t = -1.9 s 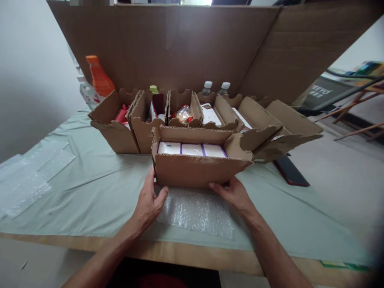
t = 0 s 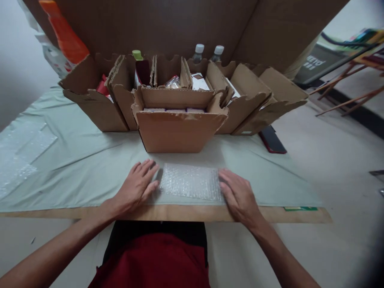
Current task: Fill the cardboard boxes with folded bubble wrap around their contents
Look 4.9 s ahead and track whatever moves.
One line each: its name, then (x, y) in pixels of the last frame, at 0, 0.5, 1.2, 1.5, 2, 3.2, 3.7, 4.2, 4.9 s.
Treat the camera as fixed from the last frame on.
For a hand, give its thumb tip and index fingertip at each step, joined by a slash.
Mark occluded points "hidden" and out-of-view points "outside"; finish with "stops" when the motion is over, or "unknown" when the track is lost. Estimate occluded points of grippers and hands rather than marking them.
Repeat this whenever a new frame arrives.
folded bubble wrap sheet: (187, 182) (193, 183) (177, 177) (172, 178) (172, 178) (179, 175) (194, 102) (184, 105) (181, 107)
left hand: (156, 182)/(160, 168) (165, 169)/(169, 166) (146, 179)/(158, 173) (169, 192)/(168, 170) (163, 184)/(170, 173) (154, 173)/(155, 169) (123, 140)/(132, 119) (172, 106)/(143, 118) (130, 116)/(135, 106)
right hand: (220, 184)/(212, 171) (221, 174)/(219, 175) (204, 181)/(193, 170) (175, 187)/(175, 167) (175, 187)/(170, 172) (199, 179)/(195, 170) (250, 129)/(240, 115) (212, 115)/(208, 120) (252, 99)/(248, 103)

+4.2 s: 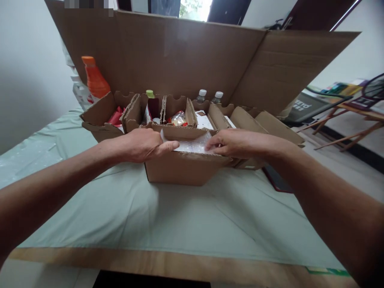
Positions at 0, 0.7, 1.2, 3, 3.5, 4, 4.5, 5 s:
cardboard box with white and purple packs: (183, 162) (183, 162) (183, 162) (121, 198) (25, 194) (64, 136) (82, 121) (73, 133)
left hand: (179, 146)/(151, 155) (139, 154)/(144, 143) (166, 166)/(167, 146) (100, 247)/(46, 216) (39, 244)/outside (81, 158)/(22, 144) (97, 144)/(59, 131) unknown
right hand: (215, 154)/(211, 159) (253, 147)/(249, 148) (217, 172)/(218, 151) unknown

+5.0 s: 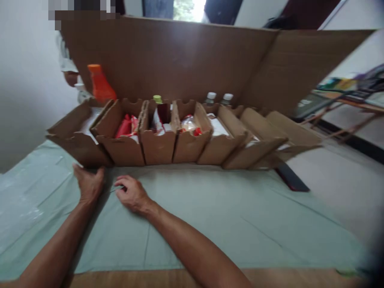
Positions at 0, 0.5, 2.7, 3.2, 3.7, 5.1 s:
right hand: (118, 189)/(112, 186) outside/(153, 287) (296, 171)/(307, 158) (276, 167)/(273, 154) (267, 214)/(262, 201) unknown

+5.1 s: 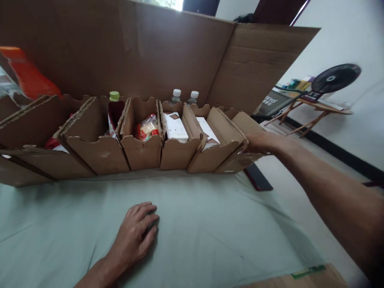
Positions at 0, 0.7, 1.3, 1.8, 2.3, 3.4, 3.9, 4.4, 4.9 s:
wide bubble wrap sheet: hidden (171, 217) (97, 264) (89, 250) (117, 269) (136, 279) stops
long bubble wrap strip: hidden hidden hidden hidden hidden hidden hidden (206, 143) (157, 209)
left hand: (152, 225)/(159, 218) (141, 234)/(142, 194) (61, 249)/(91, 224) (48, 259)/(72, 226) (96, 222)/(97, 219) (145, 250)/(162, 231) (145, 249)/(162, 230) (145, 247)/(160, 231) (135, 264)/(147, 218)

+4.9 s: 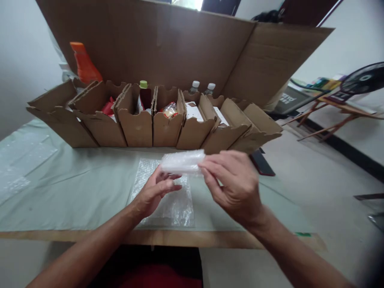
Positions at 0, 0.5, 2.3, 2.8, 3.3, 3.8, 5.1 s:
long bubble wrap strip: (183, 162) (171, 183) (145, 163) stops
small bubble wrap piece: hidden hidden (193, 122) (164, 174) (152, 166) stops
left hand: (173, 183)/(175, 168) (170, 181)/(167, 180) (178, 222)/(182, 192) (141, 182)/(134, 157) (158, 205)/(166, 193) (158, 203)/(166, 192) (164, 191)/(164, 179)
right hand: (207, 163)/(202, 165) (177, 193)/(188, 164) (182, 119)/(191, 123) (182, 173)/(179, 178) (173, 108)/(168, 109) (167, 107)/(167, 110) (134, 93)/(143, 98)

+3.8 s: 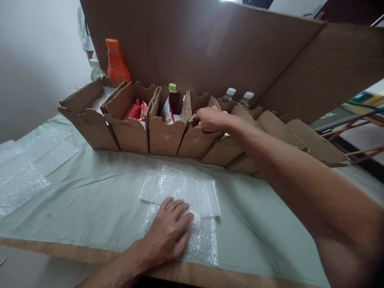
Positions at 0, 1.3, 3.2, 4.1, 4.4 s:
curled bubble wrap sheet: hidden hidden hidden (173, 210) (183, 231)
left hand: (184, 230)/(194, 217) (191, 215)/(190, 199) (148, 109)/(140, 112) (164, 218)/(169, 194) (177, 239)/(193, 221)
right hand: (202, 116)/(201, 120) (164, 97)/(174, 103) (183, 204)/(175, 188) (203, 197)/(188, 180) (234, 234)/(210, 185)

